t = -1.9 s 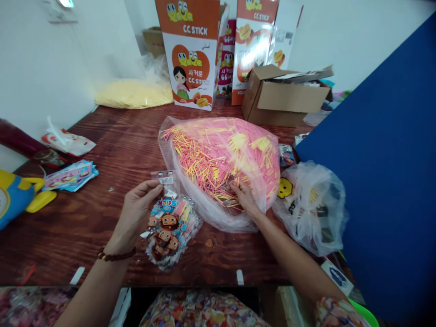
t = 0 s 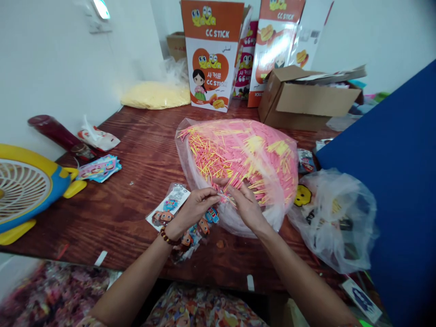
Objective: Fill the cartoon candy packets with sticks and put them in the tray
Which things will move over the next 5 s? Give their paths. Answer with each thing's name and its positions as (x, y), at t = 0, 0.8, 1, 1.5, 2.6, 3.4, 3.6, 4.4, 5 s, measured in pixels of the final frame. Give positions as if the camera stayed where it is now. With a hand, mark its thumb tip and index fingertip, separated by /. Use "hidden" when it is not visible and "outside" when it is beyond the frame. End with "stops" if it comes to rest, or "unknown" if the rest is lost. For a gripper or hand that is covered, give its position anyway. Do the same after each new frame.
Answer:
cartoon candy packet: (210, 214) (204, 202) (207, 198) (214, 196) (177, 232) (187, 222) (187, 222) stops
bunch of candy sticks: (230, 189) (215, 190) (216, 186) (218, 186) (183, 220) (194, 210) stops
left hand: (222, 198)/(221, 204) (216, 181)/(220, 184) (215, 181)/(218, 182) (213, 181)/(216, 181) (191, 225)/(188, 227) (165, 206)/(164, 201) (171, 195)/(163, 195) (166, 189)/(164, 188) (169, 186)/(165, 184)
right hand: (229, 184)/(220, 182) (261, 167)/(251, 169) (247, 177)/(241, 178) (230, 182)/(227, 185) (195, 212)/(204, 218) (210, 206)/(212, 208) (210, 206)/(212, 204) (267, 193)/(264, 191) (268, 187)/(264, 183)

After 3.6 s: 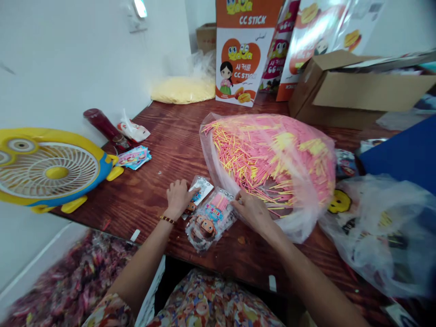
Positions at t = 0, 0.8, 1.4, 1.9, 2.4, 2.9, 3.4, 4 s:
left hand: (194, 187)/(187, 187) (191, 181)/(188, 180) (196, 178)/(191, 175) (196, 179)/(192, 176) (195, 181)/(190, 177) (197, 183)/(192, 179) (201, 188)/(197, 184) (202, 187)/(197, 184)
right hand: (233, 201)/(235, 200) (295, 194)/(291, 193) (296, 189)/(291, 183) (291, 185)/(287, 184) (281, 180)/(278, 181) (272, 183)/(272, 189) (264, 195)/(259, 193) (267, 188)/(266, 188)

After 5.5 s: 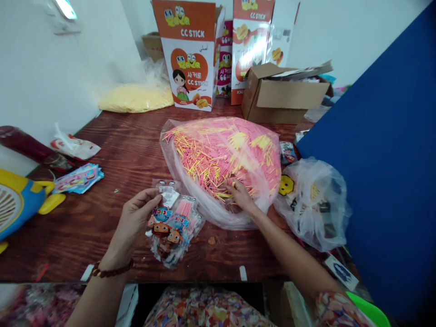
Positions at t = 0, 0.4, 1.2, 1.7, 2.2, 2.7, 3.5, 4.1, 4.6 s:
cartoon candy packet: (162, 213) (181, 216) (191, 222) (193, 221) (195, 215) (200, 210) (199, 199) (192, 205) (163, 218)
bunch of candy sticks: (230, 185) (225, 182) (225, 176) (222, 176) (222, 183) (212, 190) (202, 191) (195, 192) (168, 201)
left hand: (163, 198)/(160, 194) (189, 198)/(185, 200) (200, 203)/(199, 211) (200, 203)/(199, 212) (201, 200)/(204, 204) (206, 196)/(207, 197) (198, 187)/(201, 187) (200, 200)/(198, 201) (171, 211)/(172, 206)
right hand: (227, 184)/(227, 184) (219, 181)/(218, 181) (223, 170)/(220, 169) (222, 169)/(219, 170) (220, 177)/(217, 175) (208, 184)/(204, 175) (212, 187)/(212, 193) (199, 190)/(201, 190) (172, 202)/(178, 206)

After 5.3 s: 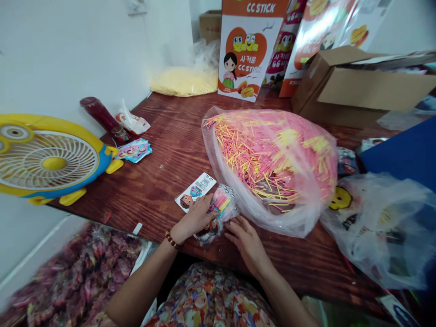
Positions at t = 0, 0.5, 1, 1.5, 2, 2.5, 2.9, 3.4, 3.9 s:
cartoon candy packet: (217, 207) (211, 221) hidden hidden hidden hidden hidden hidden hidden
stack of filled candy packets: (216, 216) (211, 223) (205, 216) (202, 216) (199, 224) (201, 225) (206, 222) (205, 222) (159, 258)
bunch of candy sticks: (221, 199) (216, 211) (208, 219) hidden hidden hidden hidden hidden (187, 226)
left hand: (216, 213)/(215, 196) (214, 224)/(214, 207) (208, 227)/(204, 204) (207, 228)/(198, 205) (209, 234)/(196, 205) (211, 237)/(197, 205) (214, 230)/(204, 201) (209, 228)/(198, 202) (186, 236)/(188, 214)
right hand: (231, 223)/(231, 215) (220, 222)/(218, 215) (207, 233)/(215, 207) (218, 227)/(213, 206) (218, 233)/(211, 211) (222, 231)/(212, 208) (223, 232)/(214, 205) (229, 229)/(217, 204) (186, 248)/(188, 219)

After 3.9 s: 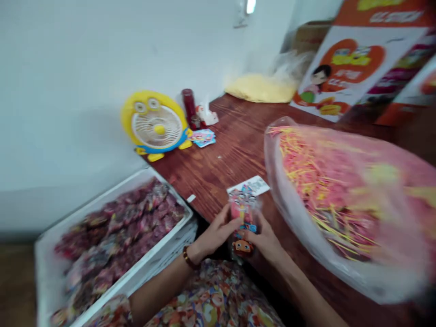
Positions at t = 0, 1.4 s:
stack of filled candy packets: (243, 221) (114, 220)
left hand: (244, 221)/(244, 204) (105, 226)/(103, 220)
right hand: (239, 231)/(241, 209) (133, 225)/(119, 220)

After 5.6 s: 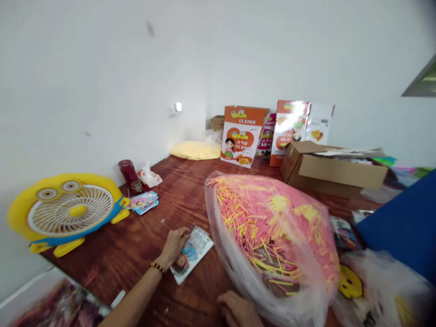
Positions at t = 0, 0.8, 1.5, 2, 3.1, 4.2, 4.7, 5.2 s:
cartoon candy packet: (187, 254) (206, 264) (233, 288) (233, 293) (249, 283) (301, 307) outside outside
large clear bag of pink and yellow sticks: (274, 241) (274, 241) (274, 241) (274, 241) (266, 226) (270, 224) stops
left hand: (189, 234)/(191, 238) (214, 247)/(214, 252) (243, 273)/(238, 280) (246, 276)/(240, 286) (254, 272)/(254, 277) (300, 294)/(299, 304) (315, 322)/(312, 322) outside

